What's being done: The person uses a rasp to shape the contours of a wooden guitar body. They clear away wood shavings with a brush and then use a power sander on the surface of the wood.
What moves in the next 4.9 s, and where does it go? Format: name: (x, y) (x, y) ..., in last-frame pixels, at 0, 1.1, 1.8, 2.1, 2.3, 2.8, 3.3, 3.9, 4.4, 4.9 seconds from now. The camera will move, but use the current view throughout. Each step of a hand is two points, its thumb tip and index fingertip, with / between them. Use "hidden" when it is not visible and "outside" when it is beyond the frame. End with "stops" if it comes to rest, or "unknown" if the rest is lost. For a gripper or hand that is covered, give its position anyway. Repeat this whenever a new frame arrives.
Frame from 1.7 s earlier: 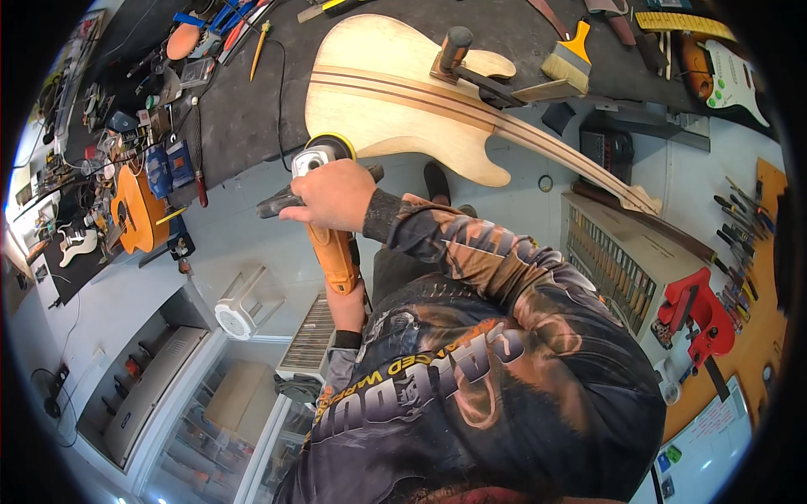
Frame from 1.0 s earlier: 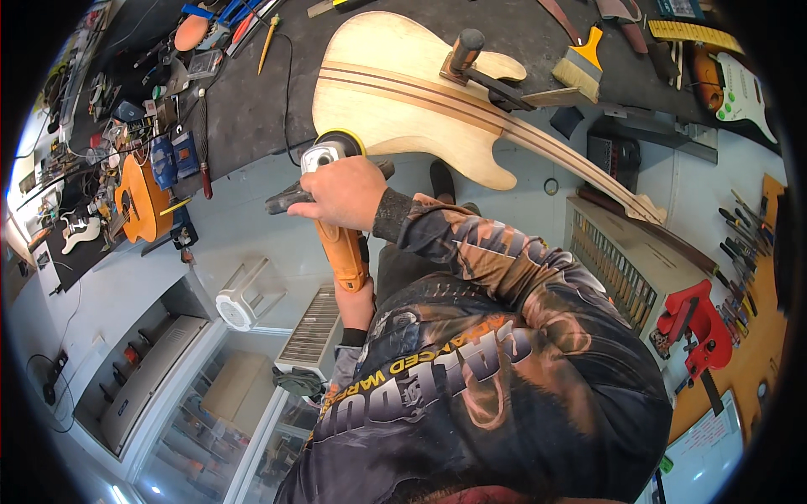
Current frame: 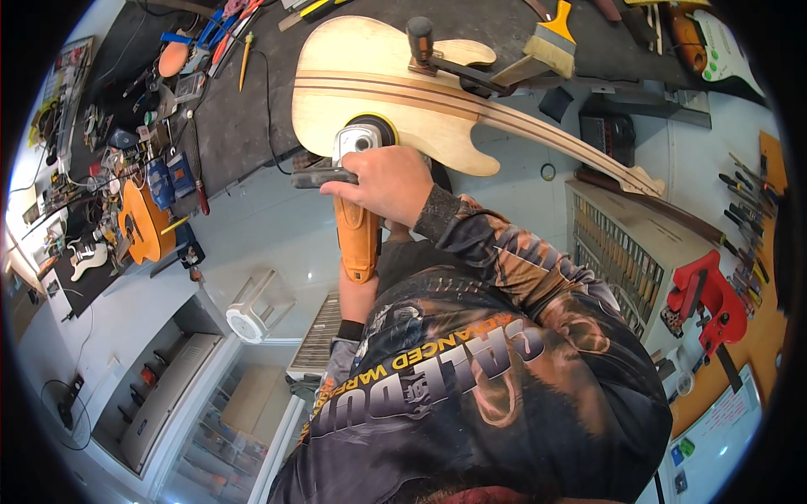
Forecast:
orange power sander: (358, 204) (344, 201) (373, 192) (428, 219) (433, 254) (402, 287) (320, 217) (297, 197) (358, 185) (421, 203)
left hand: (374, 271)/(358, 254) (363, 269)/(348, 251) (367, 260)/(351, 233) (371, 258)/(370, 224) (382, 272)/(386, 237) (357, 293)/(364, 258) (328, 272)/(317, 247) (329, 253)/(316, 242) (354, 252)/(341, 229) (377, 258)/(369, 221)
right hand: (330, 195)/(363, 180) (310, 184)/(343, 171) (360, 174)/(394, 169) (464, 217)/(477, 221) (480, 262)/(487, 266) (436, 309)/(449, 310) (293, 214)/(321, 197) (255, 183)/(284, 164) (339, 168)/(376, 163) (442, 186)/(464, 189)

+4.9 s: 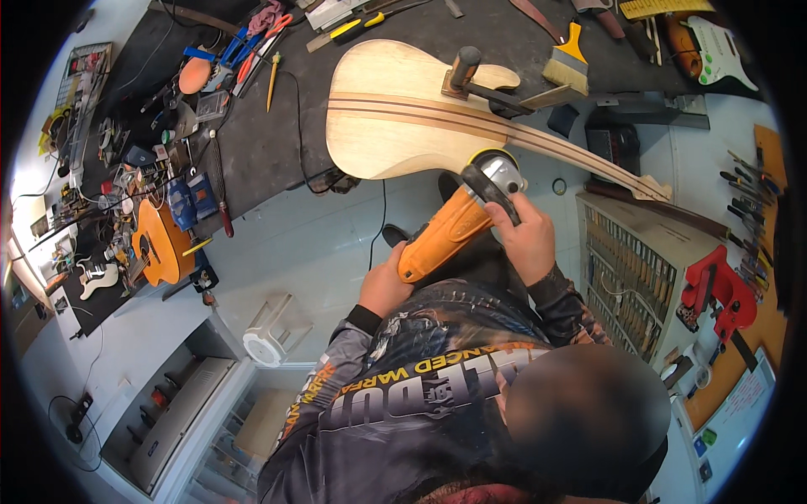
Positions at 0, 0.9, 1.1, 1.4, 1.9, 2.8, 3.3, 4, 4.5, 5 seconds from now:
orange power sander: (456, 222) (353, 193) (406, 188) (367, 193) (394, 197) (336, 224) (418, 208) (491, 279) (388, 264) (255, 256)
left hand: (410, 277)/(401, 241) (365, 260)/(353, 244) (390, 255)/(379, 230) (373, 261)/(359, 240) (390, 263)/(376, 240) (369, 281)/(356, 270) (396, 271)/(382, 243) (436, 283)/(452, 257) (337, 255)/(366, 254) (240, 284)/(263, 251)
right hand: (483, 204)/(500, 207) (325, 160)/(361, 151) (399, 157)/(430, 158) (345, 164)/(379, 159) (388, 165)/(416, 163) (293, 203)/(318, 183) (427, 189)/(452, 187) (527, 305)/(528, 311) (367, 325)/(387, 310) (373, 263)/(348, 241)

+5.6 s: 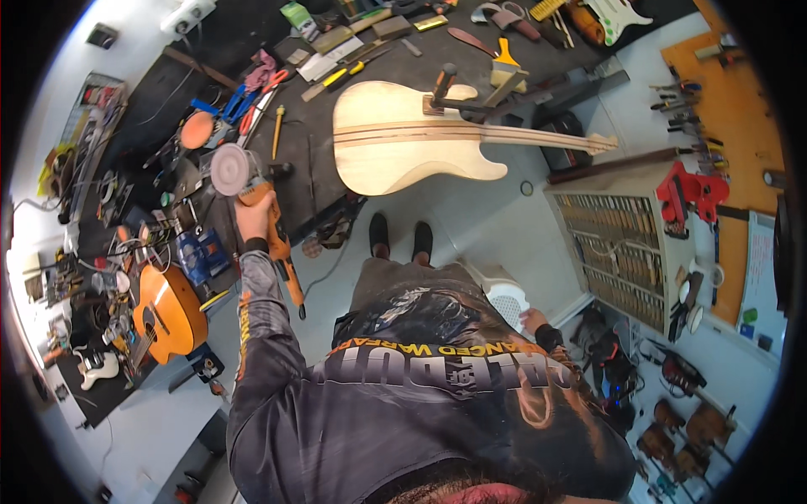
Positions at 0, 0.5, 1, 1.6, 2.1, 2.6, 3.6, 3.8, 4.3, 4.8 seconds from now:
orange power sander: (257, 212) (252, 183) stops
metal rasp with red handle: (230, 231) (230, 231) (230, 231) (228, 228) (227, 226) (226, 234) (321, 210) (330, 204) (382, 196) (424, 196)
left hand: (272, 191)/(250, 190) (264, 165)/(236, 167) (254, 226)/(240, 226) (254, 249)/(233, 248) (238, 250)/(221, 248) (238, 256)/(231, 264) (342, 260)/(335, 250) (357, 251)/(348, 241) (396, 245)/(384, 235) (424, 245)/(416, 232)
right hand: (518, 320)/(513, 317) (466, 268)/(461, 245) (427, 203)/(414, 172) (400, 203)/(387, 173) (471, 196)/(477, 167) (469, 199)/(466, 170) (486, 297)/(495, 291) (493, 281)/(501, 276) (495, 236)/(501, 232) (492, 193)/(487, 197)

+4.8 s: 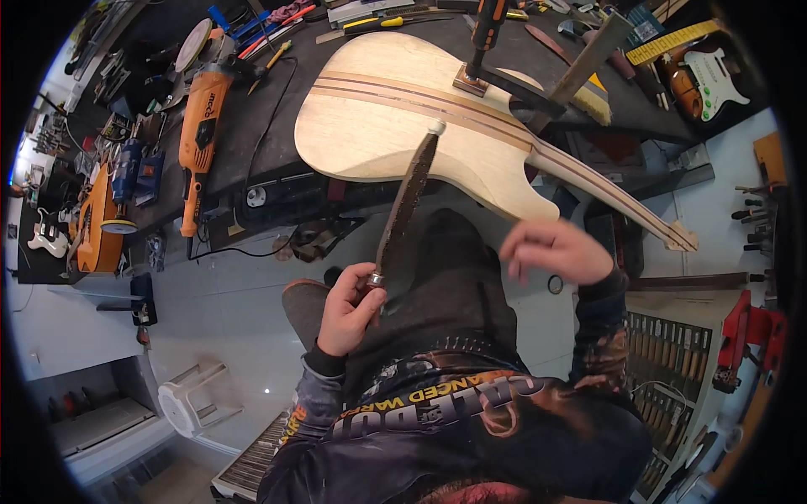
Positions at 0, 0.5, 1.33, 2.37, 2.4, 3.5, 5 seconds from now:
metal rasp with red handle: (405, 209) (444, 220) (461, 230) (465, 240) (465, 242) (467, 240) (456, 232)
left hand: (379, 291)/(377, 268) (405, 293)/(399, 261) (417, 300)/(420, 267) (417, 308)/(421, 280) (417, 305)/(421, 275) (421, 306)/(425, 275) (416, 301)/(419, 269)
right hand: (518, 247)/(508, 253) (490, 151)/(484, 141) (505, 165)/(509, 157) (506, 180)/(512, 174) (504, 175)/(510, 169) (508, 174)/(514, 170) (497, 160)/(502, 155)

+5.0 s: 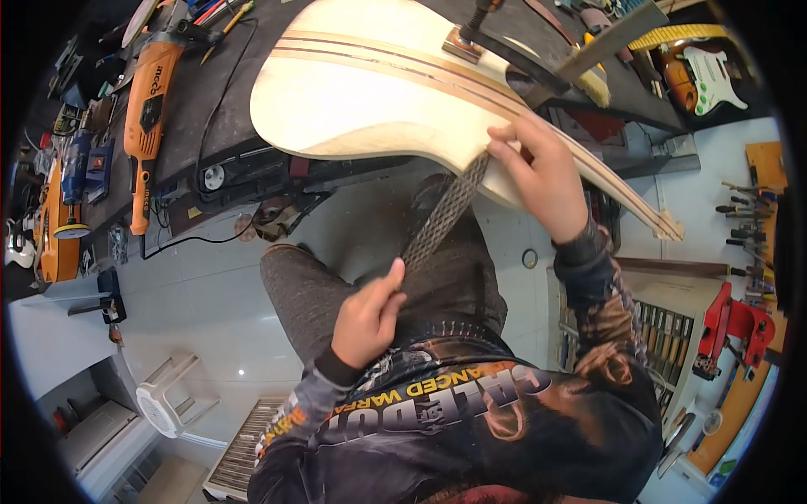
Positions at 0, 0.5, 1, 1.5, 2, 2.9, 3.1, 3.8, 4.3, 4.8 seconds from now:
metal rasp with red handle: (443, 215) (428, 189) (410, 153) (413, 175) (435, 208) (412, 157) (428, 194) (420, 172) (434, 209) (426, 202)
left hand: (394, 289)/(397, 253) (392, 274)/(393, 236) (384, 249)/(381, 207) (389, 263)/(382, 224) (398, 285)/(394, 247) (388, 256)/(384, 218) (398, 276)/(395, 237) (398, 261)/(394, 223) (402, 285)/(398, 246) (399, 278)/(391, 239)
right hand: (491, 133)/(497, 127) (477, 108)/(482, 103) (453, 72)/(456, 67) (455, 92)/(459, 86) (470, 116)/(475, 112) (457, 79)/(460, 75) (468, 104)/(471, 99) (465, 80)/(468, 77) (472, 110)/(478, 105) (455, 98)/(466, 96)

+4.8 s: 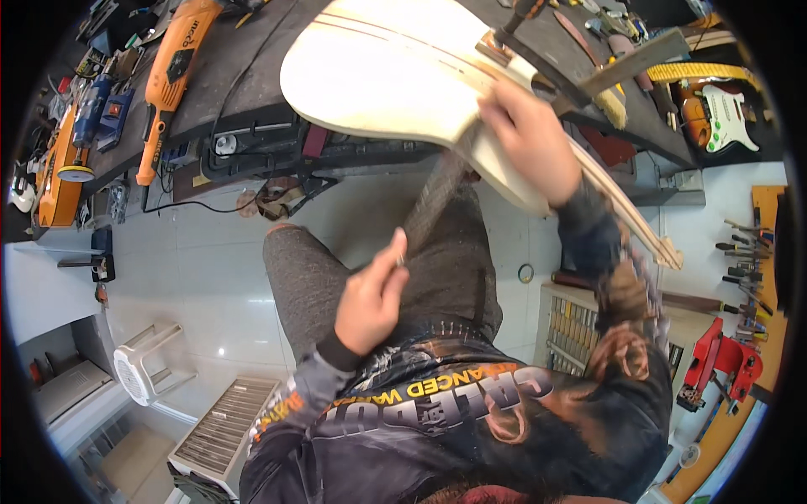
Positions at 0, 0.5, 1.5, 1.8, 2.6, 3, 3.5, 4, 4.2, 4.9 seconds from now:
metal rasp with red handle: (438, 193) (406, 140) (375, 129) (367, 114) (356, 115) (350, 120) (354, 137) (393, 172) (344, 130) (337, 143)
left hand: (400, 266)/(397, 226) (386, 236)/(379, 197) (379, 228)/(360, 191) (378, 217)/(360, 178) (370, 222)/(354, 184) (364, 225)/(347, 188) (369, 239)/(350, 202) (384, 261)/(367, 223) (360, 233)/(341, 195) (357, 243)/(338, 209)
right hand: (479, 97)/(488, 97) (441, 58)/(453, 60) (379, 41)/(388, 38) (377, 28)/(385, 26) (367, 34)/(373, 29) (361, 38)/(365, 33) (362, 51)/(370, 44) (393, 72)/(402, 68) (346, 42)/(353, 38) (339, 56)/(344, 51)

